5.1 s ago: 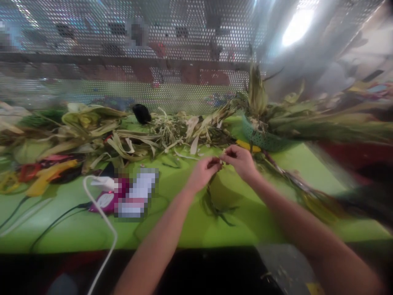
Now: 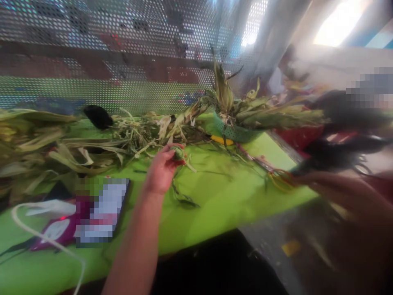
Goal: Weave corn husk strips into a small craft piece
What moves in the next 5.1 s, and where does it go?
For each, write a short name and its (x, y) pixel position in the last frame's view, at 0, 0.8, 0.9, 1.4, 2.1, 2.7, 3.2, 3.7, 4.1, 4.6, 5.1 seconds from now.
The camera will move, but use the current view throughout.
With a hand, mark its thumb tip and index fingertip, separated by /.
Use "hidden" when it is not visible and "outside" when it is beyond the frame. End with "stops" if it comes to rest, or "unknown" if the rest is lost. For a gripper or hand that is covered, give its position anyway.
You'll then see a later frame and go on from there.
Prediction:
corn husk craft piece with green stem and pale star tip: (174, 180) (176, 185) (177, 186) (174, 183) (179, 187) (178, 184) (177, 185) (174, 185) (172, 184) (181, 195) (178, 190)
small dark green thread ball: (177, 154) (184, 158) (187, 160) (211, 182) (209, 189) (209, 189) (209, 189) (209, 189) (217, 185) (214, 175) (211, 164)
left hand: (175, 151)/(180, 148) (184, 155)/(189, 151) (189, 158)/(194, 153) (215, 177)/(219, 168) (208, 166)/(208, 166) (184, 152)/(183, 153) (182, 152)/(181, 153) (170, 148)/(170, 150) (156, 146)/(157, 148) (200, 162)/(200, 163) (192, 157)/(191, 158)
right hand: (310, 187)/(301, 185) (236, 166)/(237, 167) (237, 164)/(239, 163) (235, 157)/(234, 153) (214, 167)/(213, 163) (250, 174)/(248, 174) outside (231, 257)/(210, 242) (221, 187)/(214, 180) (218, 166)/(212, 156) (205, 165)/(205, 166)

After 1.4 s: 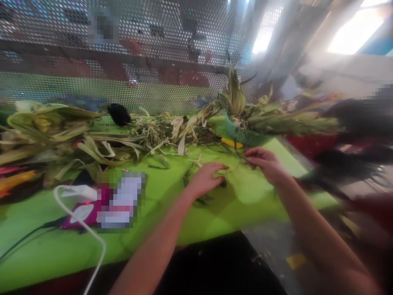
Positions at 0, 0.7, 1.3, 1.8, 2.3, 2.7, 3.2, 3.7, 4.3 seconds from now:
corn husk craft piece with green stem and pale star tip: (186, 179) (191, 184) (189, 181) (188, 182) (186, 181) (184, 181) (193, 191) (189, 187) (188, 185)
small dark green thread ball: (222, 181) (220, 188) (220, 188) (220, 188) (220, 188) (226, 185) (225, 176) (222, 165) (223, 164)
left hand: (225, 177)/(229, 168) (220, 166)/(219, 166) (199, 150)/(197, 151) (196, 150)/(195, 152) (186, 146)/(185, 148) (174, 143)/(174, 145) (214, 161)/(212, 163) (205, 156)/(204, 157) (211, 165)/(209, 165)
right hand: (246, 159)/(245, 156) (225, 167)/(225, 163) (261, 176)/(258, 176) outside (246, 248)/(226, 234) (230, 188)/(223, 180) (229, 167)/(223, 157) (217, 165)/(216, 166) (216, 166)/(214, 167)

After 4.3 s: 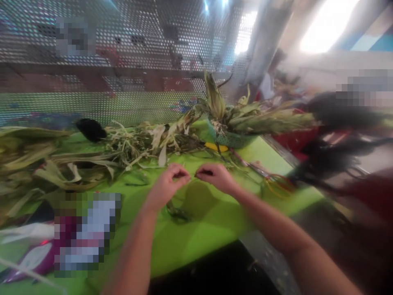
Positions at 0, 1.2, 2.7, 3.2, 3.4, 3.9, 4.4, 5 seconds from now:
corn husk craft piece with green stem and pale star tip: (169, 202) (167, 195) (161, 199) (160, 200) (160, 200) (158, 199) stops
small dark green thread ball: (204, 174) (201, 176) (221, 172) stops
large yellow-handled scissors: (273, 180) (273, 180) hidden hidden hidden (227, 181) (215, 177) (232, 172)
left hand: (190, 177)/(189, 177) (177, 167)/(176, 169) (163, 163)/(164, 165) (162, 163)/(164, 165) (163, 163)/(164, 165) (162, 164)/(165, 165) (162, 164)/(163, 166) (153, 162)/(154, 164)

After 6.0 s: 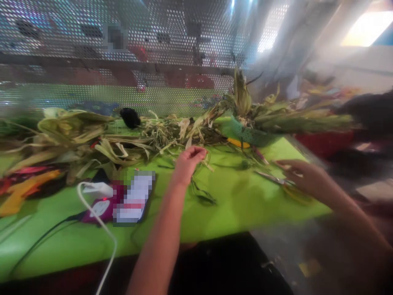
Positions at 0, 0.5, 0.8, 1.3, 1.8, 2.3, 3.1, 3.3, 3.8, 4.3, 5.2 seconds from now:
corn husk craft piece with green stem and pale star tip: (193, 179) (197, 179) (194, 185) (208, 182) (215, 176) (212, 178) (213, 177) (213, 177) (210, 175) (209, 184) (198, 185)
left hand: (206, 153)/(205, 153) (208, 157)/(208, 156) (201, 166)/(199, 166) (216, 161)/(211, 160) (221, 159)/(216, 159) (221, 162)/(219, 160) (220, 158)/(219, 163) (221, 158)/(220, 162) (214, 157)/(211, 157) (222, 162)/(221, 161) (207, 159)/(207, 160)
right hand: (280, 170)/(272, 161) (217, 159)/(219, 160) (229, 163)/(228, 164) (219, 162)/(220, 157) (223, 156)/(222, 156) (225, 156)/(224, 157) (225, 156)/(228, 158) (226, 154)/(230, 157) (225, 154)/(229, 157) (222, 159)/(226, 161) (224, 155)/(223, 155)

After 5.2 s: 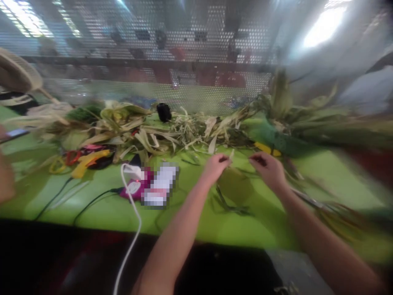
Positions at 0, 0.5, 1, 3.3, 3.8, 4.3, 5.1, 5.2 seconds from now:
corn husk craft piece with green stem and pale star tip: (218, 186) (213, 195) (219, 190) (211, 190) stops
pale corn husk strip: (212, 144) (212, 144) (212, 144) (212, 144) (212, 144) (212, 144) (217, 134) (217, 132)
left hand: (231, 161)/(230, 163) (231, 172)/(228, 176) (235, 164)/(234, 166) unknown
right hand: (250, 161)/(249, 160) (234, 163)/(225, 149) (257, 155)/(255, 150) (286, 152)/(290, 144) (281, 152)/(284, 146) (220, 152)/(214, 150) (228, 150)/(223, 149) (227, 151)/(223, 149)

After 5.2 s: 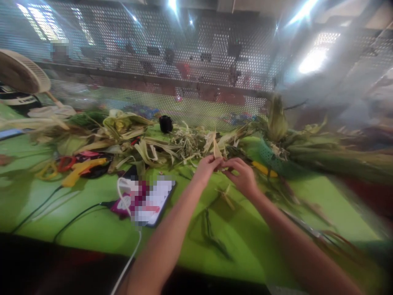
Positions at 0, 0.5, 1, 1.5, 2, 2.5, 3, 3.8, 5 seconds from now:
pale corn husk strip: (217, 151) (223, 150) (230, 152) (225, 152) (222, 153) (227, 157) (232, 154) (226, 152) (231, 155)
left hand: (224, 159)/(224, 161) (227, 164)/(225, 161) (211, 163)/(211, 151) (225, 160)/(227, 167) (226, 163)/(225, 167) (211, 156)/(211, 159) (189, 147)/(189, 149) (227, 162)/(227, 168) (232, 166)/(231, 169)
right hand: (226, 171)/(222, 168) (231, 164)/(231, 164) (241, 157)/(242, 158) (231, 165)/(232, 164) (228, 167)/(227, 167) (238, 159)/(239, 160) (247, 156)/(248, 158) (230, 166)/(230, 166) (231, 166)/(233, 165)

